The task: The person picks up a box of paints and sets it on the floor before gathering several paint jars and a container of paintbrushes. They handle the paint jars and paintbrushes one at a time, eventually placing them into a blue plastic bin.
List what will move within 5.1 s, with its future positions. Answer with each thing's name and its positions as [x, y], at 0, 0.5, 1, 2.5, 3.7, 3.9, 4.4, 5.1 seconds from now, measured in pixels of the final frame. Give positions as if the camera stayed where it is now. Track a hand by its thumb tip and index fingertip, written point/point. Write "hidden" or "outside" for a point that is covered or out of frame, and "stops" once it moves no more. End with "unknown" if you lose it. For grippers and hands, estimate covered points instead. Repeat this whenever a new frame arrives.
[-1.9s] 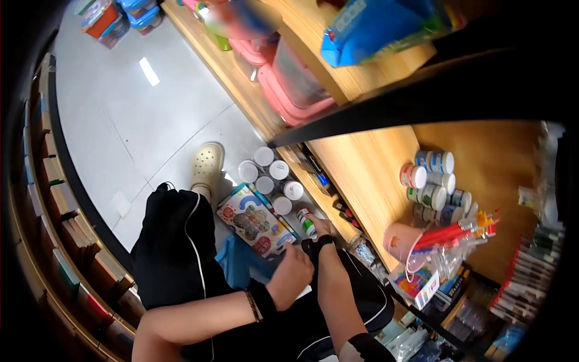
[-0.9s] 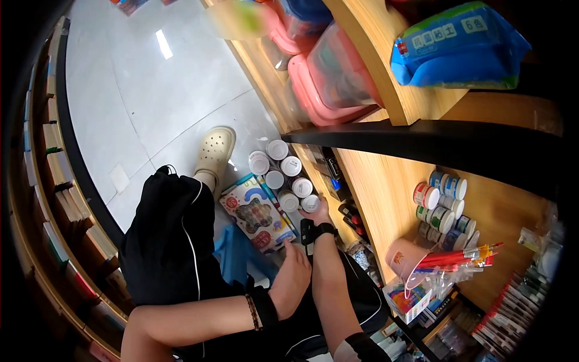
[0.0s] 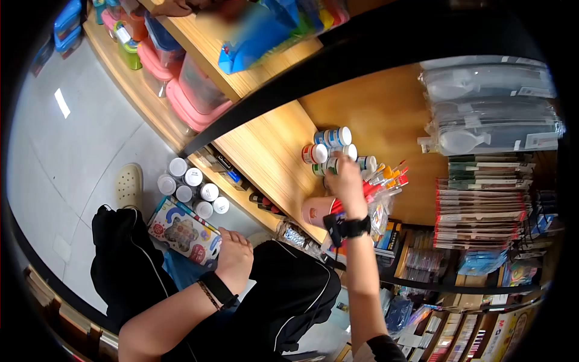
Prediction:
green paint jar with white lid: [336, 167] [341, 165] [325, 153] [217, 227] [218, 219] stops
red paint jar with white lid: [314, 154] [314, 154] [310, 154] [213, 224] hidden hidden hidden hidden
left hand: [241, 252]/[239, 241] [241, 252]/[239, 240] [241, 253]/[238, 242] [228, 256]/[223, 239] [231, 263]/[227, 247] [231, 263]/[227, 248] [246, 258]/[242, 250] [232, 258]/[229, 241]
right hand: [325, 171]/[334, 156] [331, 165]/[353, 153] [317, 161]/[323, 141] [211, 212]/[209, 219] [211, 220]/[220, 219] [210, 220]/[216, 220] [315, 179]/[321, 167] [329, 131]/[345, 130]

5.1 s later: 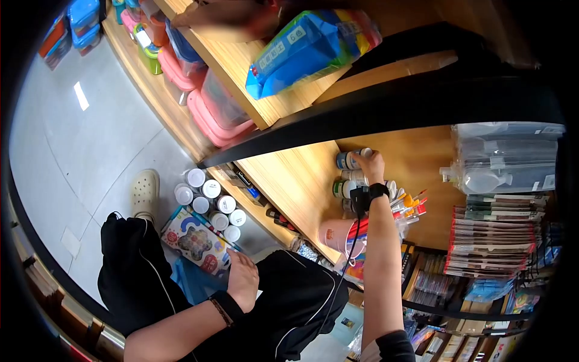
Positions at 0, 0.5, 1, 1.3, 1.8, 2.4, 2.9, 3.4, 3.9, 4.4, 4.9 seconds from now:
stacked light blue paint jars: [354, 159] [349, 162] [349, 162] [350, 160] [349, 161] [339, 169] [306, 207] [258, 240] [252, 231] [251, 224] [250, 223]
left hand: [246, 277]/[245, 260] [254, 279]/[253, 263] [252, 279]/[253, 266] [248, 279]/[250, 263] [251, 281]/[252, 263] [253, 282]/[254, 267] [250, 289]/[250, 272] [247, 288]/[244, 272] [253, 281]/[250, 265] [249, 285]/[247, 269] [259, 283]/[258, 268]
right hand: [352, 154]/[368, 153] [348, 186]/[364, 178] [348, 173]/[360, 167] [350, 154]/[362, 151] [348, 156]/[353, 151] [335, 168]/[343, 160] [300, 221]/[308, 201] [254, 234]/[259, 236] [249, 216]/[247, 220] [253, 227]/[254, 228] [348, 179]/[366, 168]

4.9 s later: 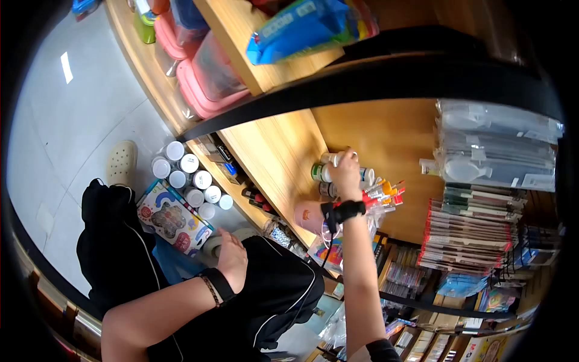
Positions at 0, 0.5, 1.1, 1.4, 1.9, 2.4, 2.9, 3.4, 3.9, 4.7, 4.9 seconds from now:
stacked white paint jars: [333, 160] [337, 159] [332, 159] [331, 152] [272, 215] [227, 228] [221, 225] [219, 220] stops
pink bucket of paintbrushes: [313, 217] [313, 217] [313, 217] [313, 217] [313, 217] [313, 217] [313, 217] [313, 217] [313, 217] [304, 240] [274, 269]
left hand: [235, 260]/[234, 244] [230, 257]/[231, 238] [230, 256]/[231, 238] [230, 258]/[232, 240] [229, 266]/[230, 247] [227, 268]/[222, 252] [218, 265]/[216, 247] [221, 266]/[217, 250] [221, 262]/[220, 252] [206, 270]/[204, 260] [229, 269]/[227, 260]
right hand: [329, 161]/[347, 152] [339, 161]/[349, 155] [335, 167]/[337, 156] [335, 157]/[335, 145] [271, 236]/[267, 200] [220, 228]/[224, 230] [209, 221]/[218, 215] [214, 219]/[223, 209] [288, 254]/[281, 250] [315, 253]/[320, 240] [286, 280]/[291, 266]

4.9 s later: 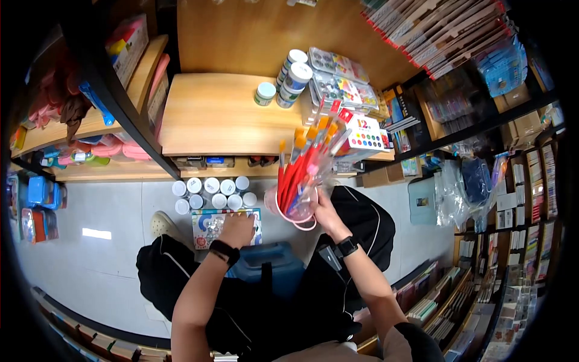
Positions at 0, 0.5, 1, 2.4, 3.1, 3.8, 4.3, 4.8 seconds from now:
pink bucket of paintbrushes: [291, 201] [283, 225] [279, 228] [285, 221] stops
green paint jar with pale lid: [264, 93] [264, 93] [264, 93] [265, 91] [307, 60] [312, 63] [266, 117] [261, 178]
blue paint jar with white lid: [298, 76] [298, 76] [298, 76] [298, 76] [298, 76] [299, 77] [264, 133] [256, 191]
left hand: [253, 229]/[249, 224] [261, 237]/[260, 232] [265, 238]/[265, 227] [276, 100]/[260, 77] [318, 69]/[308, 50] [321, 78]/[311, 51] [282, 129]/[261, 98] [269, 192]/[260, 168]
right hand: [309, 202]/[304, 186] [294, 228]/[291, 218] [285, 232]/[285, 222] [343, 195]/[337, 187] [330, 199]/[327, 192] [327, 202]/[326, 197] [332, 194]/[332, 194] [326, 195]/[323, 186]

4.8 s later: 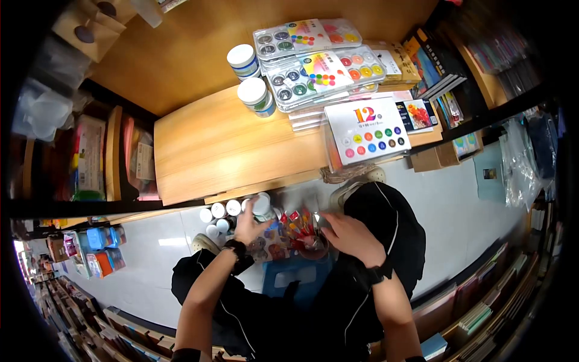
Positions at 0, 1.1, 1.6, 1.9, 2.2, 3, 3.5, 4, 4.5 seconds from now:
green paint jar with pale lid: [261, 206] hidden [299, 200] [296, 200] hidden hidden [287, 200] stops
blue paint jar with white lid: [266, 215] hidden hidden hidden hidden hidden hidden [289, 197] [289, 197]
dark blue paint jar with white lid: [243, 61] [243, 61] [243, 61] [243, 61] [243, 61] [243, 61] [243, 61] [241, 58] [251, 82]
left hand: [271, 221]/[256, 197] [295, 209]/[295, 196] [301, 208]/[297, 189] [294, 207]/[295, 192] [302, 203]/[306, 195] [296, 205]/[299, 194] [287, 194]/[293, 187] [254, 65]/[238, 45] [263, 95]/[245, 65]
right hand: [324, 230]/[323, 215] [326, 244]/[325, 230] [317, 241]/[317, 226] [318, 242]/[318, 226] [319, 242]/[319, 227] [317, 242]/[315, 225] [313, 243]/[314, 229] [315, 244]/[315, 230] [315, 246]/[316, 236]

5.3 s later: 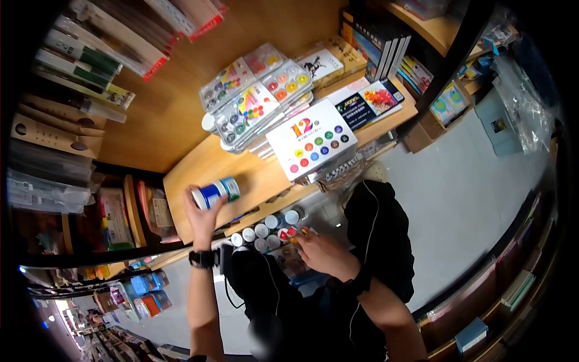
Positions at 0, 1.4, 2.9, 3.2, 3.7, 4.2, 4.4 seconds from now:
pink bucket of paintbrushes: [297, 253] [297, 253] [315, 247] [313, 256] [315, 257] [229, 298] [229, 298]
dark blue paint jar with white lid: [206, 195] [298, 222] [254, 287] [259, 287] [267, 284] [250, 284] [255, 293]
teal-green paint jar with white lid: [228, 189] [306, 225] hidden hidden hidden hidden hidden
left hand: [226, 196]/[203, 188] [303, 229]/[295, 211] [256, 295]/[252, 278] [261, 297]/[258, 277] [268, 295]/[268, 276] [256, 292]/[243, 271] [260, 299]/[246, 277]
right hand: [301, 251]/[300, 238] [320, 244]/[321, 234] [337, 242]/[337, 233] [336, 253]/[336, 245] [342, 254]/[343, 241] [302, 253]/[309, 244] [267, 281]/[273, 267]

